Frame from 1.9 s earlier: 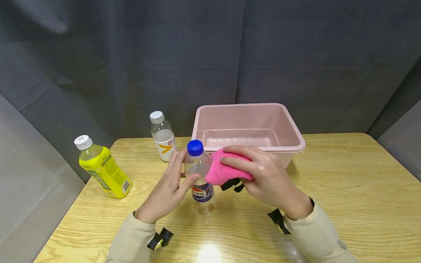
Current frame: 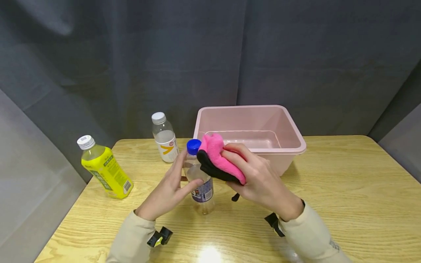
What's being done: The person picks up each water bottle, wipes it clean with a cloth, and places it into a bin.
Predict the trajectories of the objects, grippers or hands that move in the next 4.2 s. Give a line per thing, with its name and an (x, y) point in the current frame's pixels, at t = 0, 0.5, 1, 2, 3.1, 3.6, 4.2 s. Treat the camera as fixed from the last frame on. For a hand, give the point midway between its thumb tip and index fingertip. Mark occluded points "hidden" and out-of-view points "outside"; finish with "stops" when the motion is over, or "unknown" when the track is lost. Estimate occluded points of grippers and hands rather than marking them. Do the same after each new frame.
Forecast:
pink and black cloth: (218, 160) (219, 160) (218, 160) (223, 207) (224, 163) (223, 199) (225, 194)
right hand: (230, 166) (236, 164) (235, 164) (239, 200) (237, 164) (239, 198) (235, 190)

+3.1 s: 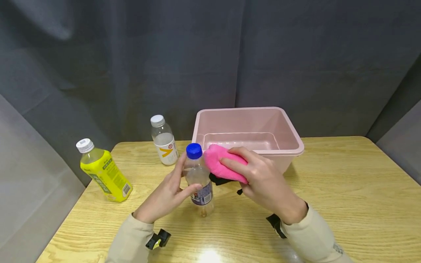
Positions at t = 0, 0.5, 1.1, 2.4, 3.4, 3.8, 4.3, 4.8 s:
pink and black cloth: (222, 164) (222, 200) (224, 195) (223, 199) (223, 179) (224, 160) (223, 166) (222, 197)
right hand: (235, 166) (238, 200) (234, 191) (232, 194) (230, 173) (238, 158) (233, 167) (234, 194)

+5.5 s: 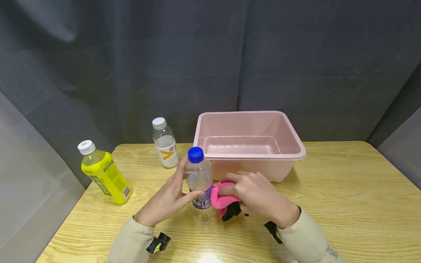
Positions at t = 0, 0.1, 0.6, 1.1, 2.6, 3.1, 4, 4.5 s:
pink and black cloth: (226, 199) (226, 191) (227, 170) (225, 178) (226, 174) (226, 175) (228, 178) (245, 194)
right hand: (234, 193) (233, 186) (236, 168) (234, 177) (236, 171) (236, 171) (240, 173) (256, 186)

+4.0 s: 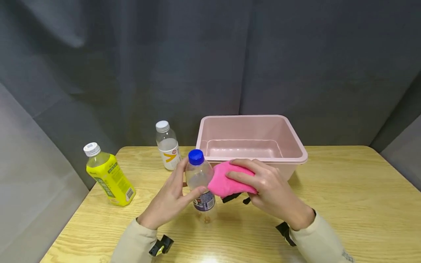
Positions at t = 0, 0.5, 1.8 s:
clear bottle with blue cap: (201, 188) (200, 189) (190, 162)
pink and black cloth: (230, 180) (246, 197) (253, 204)
left hand: (207, 169) (201, 170) (163, 155)
right hand: (242, 176) (258, 189) (262, 195)

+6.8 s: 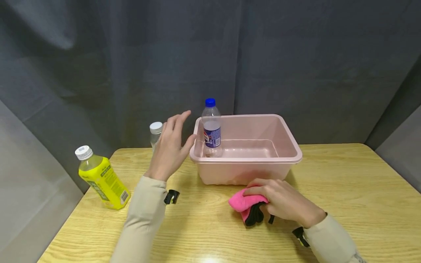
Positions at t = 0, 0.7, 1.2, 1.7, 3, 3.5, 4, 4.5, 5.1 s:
yellow bottle with white cap: (104, 180) (104, 180) (104, 180) (104, 180) (104, 180) (108, 179) (139, 178) (169, 189) (194, 199)
left hand: (199, 124) (183, 146) (144, 136) (99, 139) (103, 146) (108, 148) (142, 149) (181, 164) (207, 173)

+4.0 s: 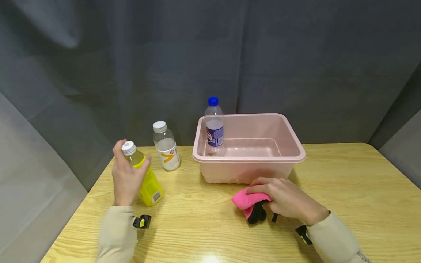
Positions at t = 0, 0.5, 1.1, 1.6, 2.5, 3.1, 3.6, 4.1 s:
pink and black cloth: (251, 202) (250, 203) (247, 203) (235, 168) (219, 180) (222, 185) (222, 210) (222, 213)
yellow bottle with white cap: (144, 177) (173, 187) (198, 197) stops
left hand: (145, 148) (184, 163) (210, 172) (209, 173) (203, 173) stops
right hand: (263, 194) (261, 194) (259, 192) (244, 166) (230, 183) (235, 191) (237, 210) (238, 211)

